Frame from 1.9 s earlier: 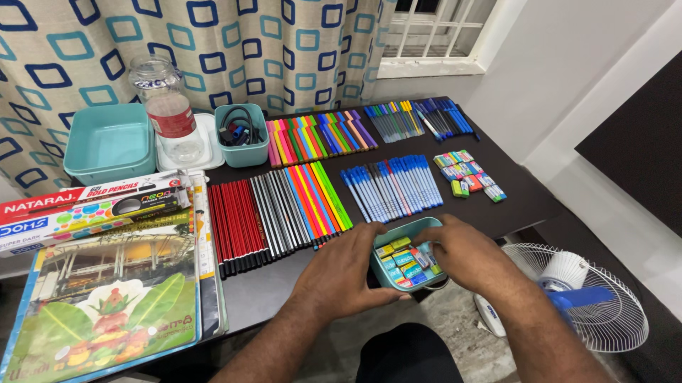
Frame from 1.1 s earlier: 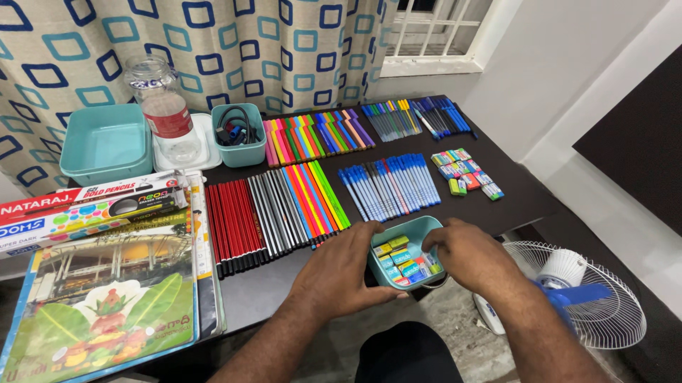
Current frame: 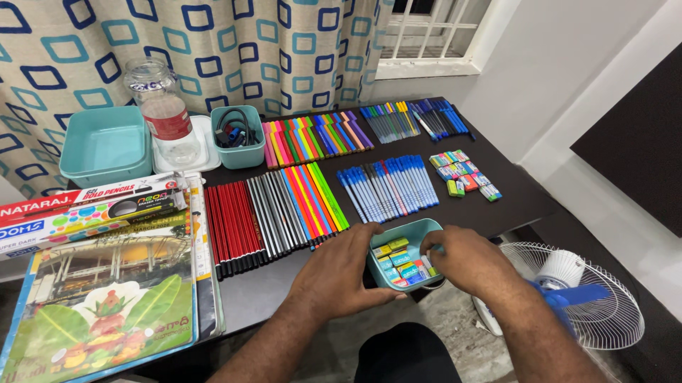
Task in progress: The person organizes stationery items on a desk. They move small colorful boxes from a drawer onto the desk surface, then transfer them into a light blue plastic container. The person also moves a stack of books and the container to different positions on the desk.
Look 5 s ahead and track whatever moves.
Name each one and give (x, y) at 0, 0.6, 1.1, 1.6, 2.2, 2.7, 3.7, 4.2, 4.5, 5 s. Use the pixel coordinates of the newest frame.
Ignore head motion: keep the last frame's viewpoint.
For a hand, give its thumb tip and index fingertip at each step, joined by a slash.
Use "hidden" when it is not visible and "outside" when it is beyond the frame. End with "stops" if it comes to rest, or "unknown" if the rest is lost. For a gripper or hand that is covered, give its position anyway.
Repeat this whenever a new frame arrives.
white and blue eraser box: (490, 193) (490, 193) (490, 193) (490, 193) (490, 193) (491, 191) (452, 217) (411, 250) stops
right hand: (437, 258)/(426, 253) (433, 262)/(433, 253) (429, 265)/(432, 255) (438, 256)/(428, 249) (476, 208)/(479, 196) (483, 194)/(504, 187) (449, 224)/(457, 218) (422, 243)/(428, 235) (425, 242)/(431, 239) (408, 246)/(420, 246)

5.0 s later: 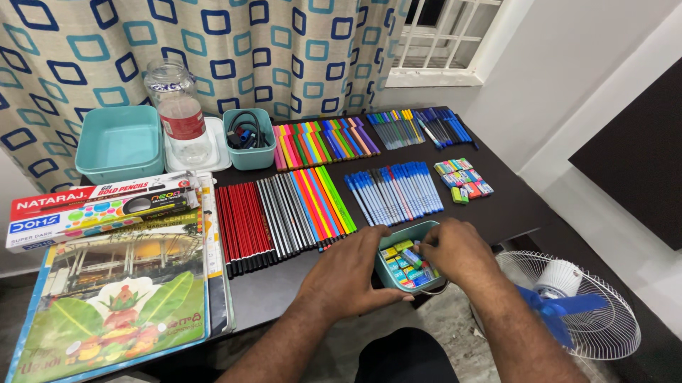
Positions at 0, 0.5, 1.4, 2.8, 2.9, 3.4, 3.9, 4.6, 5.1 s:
right hand: (414, 249)/(426, 249) (418, 249)/(430, 249) (434, 260)/(427, 255) (423, 255)/(426, 241) (425, 251)/(430, 240) (412, 260)/(418, 249) (432, 247)/(437, 241) (431, 253)/(435, 246) (428, 256)/(433, 251)

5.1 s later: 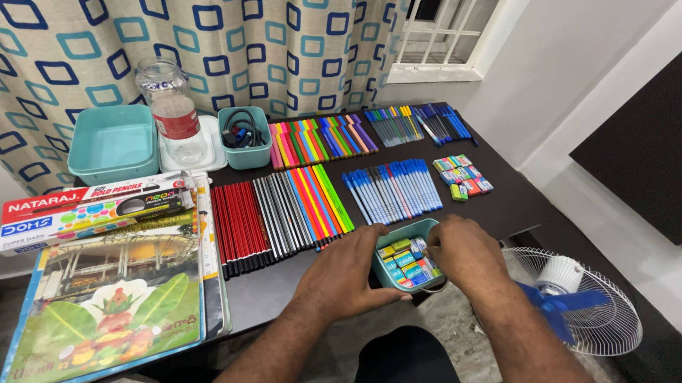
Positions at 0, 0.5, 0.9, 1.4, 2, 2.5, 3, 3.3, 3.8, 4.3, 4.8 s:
lime green eraser box: (459, 193) (459, 193) (459, 193) (459, 193) (462, 197) (458, 214) (401, 256) (400, 260) stops
right hand: (428, 256)/(432, 251) (431, 248)/(424, 237) (460, 227)/(458, 216) (453, 200)/(478, 199) (454, 201)/(474, 203) (463, 219)/(465, 223) (413, 271)/(407, 244) (411, 272)/(401, 244) (411, 274)/(401, 245) (406, 271)/(399, 249) (468, 203)/(478, 196)

